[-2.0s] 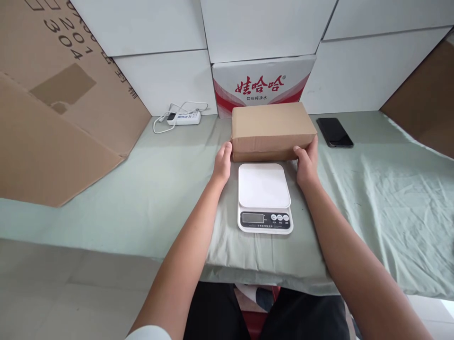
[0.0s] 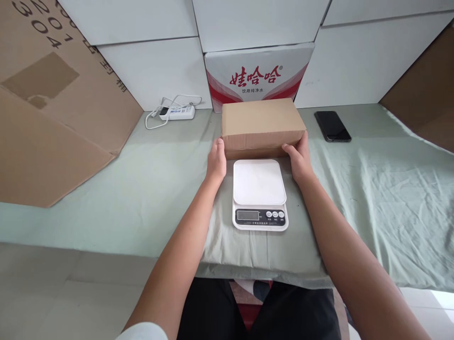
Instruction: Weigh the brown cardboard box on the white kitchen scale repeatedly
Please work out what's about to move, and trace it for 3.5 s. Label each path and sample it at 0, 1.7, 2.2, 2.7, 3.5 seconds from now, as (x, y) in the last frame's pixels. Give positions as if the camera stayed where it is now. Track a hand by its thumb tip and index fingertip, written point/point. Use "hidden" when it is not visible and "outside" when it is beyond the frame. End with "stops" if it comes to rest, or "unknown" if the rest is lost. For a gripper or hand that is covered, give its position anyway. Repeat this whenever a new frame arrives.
small brown cardboard box: (262, 128) (264, 128) (267, 127) (272, 125) (274, 162)
right hand: (280, 145)/(290, 129) (282, 144)/(290, 125) (287, 143)/(293, 124) (293, 141)/(299, 121) (308, 187)/(331, 152)

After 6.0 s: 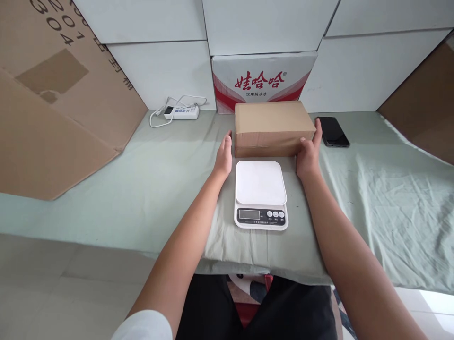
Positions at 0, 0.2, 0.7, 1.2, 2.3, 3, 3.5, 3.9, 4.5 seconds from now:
small brown cardboard box: (273, 129) (273, 129) (273, 129) (273, 129) (274, 164) (287, 108) (268, 130) stops
left hand: (226, 134)/(234, 129) (224, 134)/(231, 129) (223, 133)/(229, 128) (226, 133)/(235, 129) (214, 195)/(230, 170) (213, 146)/(229, 126) (222, 135)/(234, 129) unknown
right hand: (302, 138)/(315, 117) (305, 135)/(316, 117) (306, 136)/(312, 119) (297, 142)/(304, 120) (305, 192)/(333, 159) (328, 150)/(352, 104) (292, 142)/(303, 120) (298, 143)/(307, 127) (292, 145)/(304, 127)

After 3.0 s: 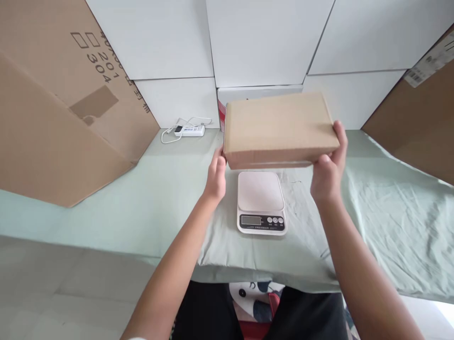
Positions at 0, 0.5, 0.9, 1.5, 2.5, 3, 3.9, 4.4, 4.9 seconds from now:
small brown cardboard box: (278, 130) (265, 147) (269, 145) (268, 146) (267, 146) (270, 138) (274, 174) (274, 150) (267, 145)
left hand: (220, 159)/(232, 144) (225, 151)/(235, 146) unknown
right hand: (312, 163)/(327, 128) (286, 157)/(294, 138) (291, 158)/(299, 144) (286, 160)/(296, 144) (288, 158)/(294, 143) (287, 160)/(297, 137) (317, 199)/(326, 171) (315, 178)/(327, 146) (286, 158)/(295, 139)

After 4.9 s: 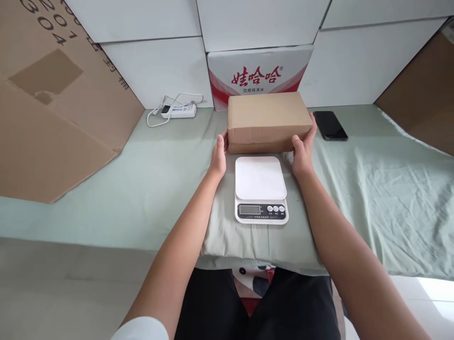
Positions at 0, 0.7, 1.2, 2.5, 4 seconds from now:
right hand: (291, 138)/(303, 114) (295, 136)/(301, 118) (305, 134)/(309, 121) (300, 132)/(298, 123) (291, 134)/(307, 109)

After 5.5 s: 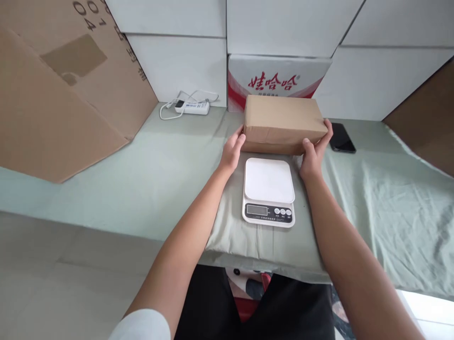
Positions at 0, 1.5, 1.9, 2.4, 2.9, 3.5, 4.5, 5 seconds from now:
small brown cardboard box: (283, 125) (280, 127) (280, 128) (288, 123) (292, 160) (285, 158) (279, 131) (278, 131)
left hand: (245, 128)/(250, 124) (245, 133)/(244, 124) (249, 134)/(250, 130) (241, 145)/(243, 128) (240, 188)/(243, 162) (236, 183)/(238, 157) (248, 139)/(245, 132) (247, 139)/(245, 127)
right hand: (304, 138)/(323, 115) (301, 141)/(309, 122) (297, 143)/(309, 122) (306, 157)/(333, 126) (315, 194)/(349, 167) (329, 194)/(338, 164) (306, 142)/(316, 128) (303, 144)/(310, 130)

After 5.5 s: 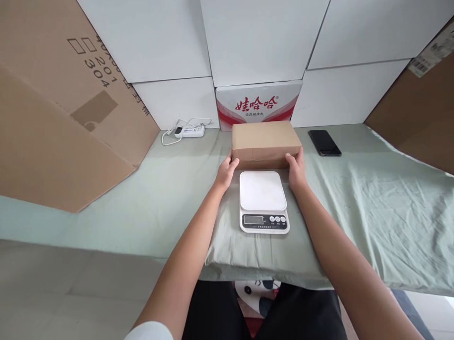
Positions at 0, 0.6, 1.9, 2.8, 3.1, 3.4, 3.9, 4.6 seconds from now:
small brown cardboard box: (265, 145) (270, 146) (270, 146) (267, 144) (266, 144) (267, 143) (274, 149) (275, 174)
left hand: (239, 156)/(240, 146) (228, 173)/(231, 154) (230, 162)/(236, 154) (236, 154)/(238, 149) (235, 154)/(238, 150) (235, 154)/(237, 149) (231, 178)/(233, 161) (253, 225)/(226, 182)
right hand: (285, 154)/(288, 144) (292, 166)/(304, 141) (308, 157)/(309, 134) (297, 148)/(296, 134) (294, 149)/(295, 136) (292, 150)/(295, 134) (302, 178)/(328, 145) (309, 192)/(325, 163)

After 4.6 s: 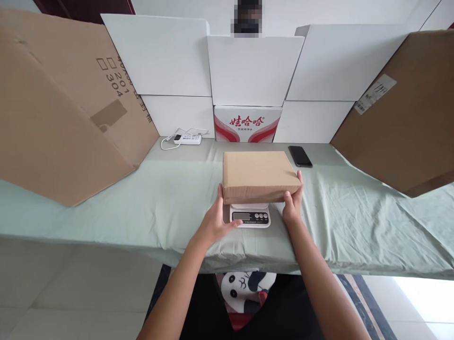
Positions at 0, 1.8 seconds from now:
left hand: (241, 218)/(220, 182) (236, 208)/(224, 184)

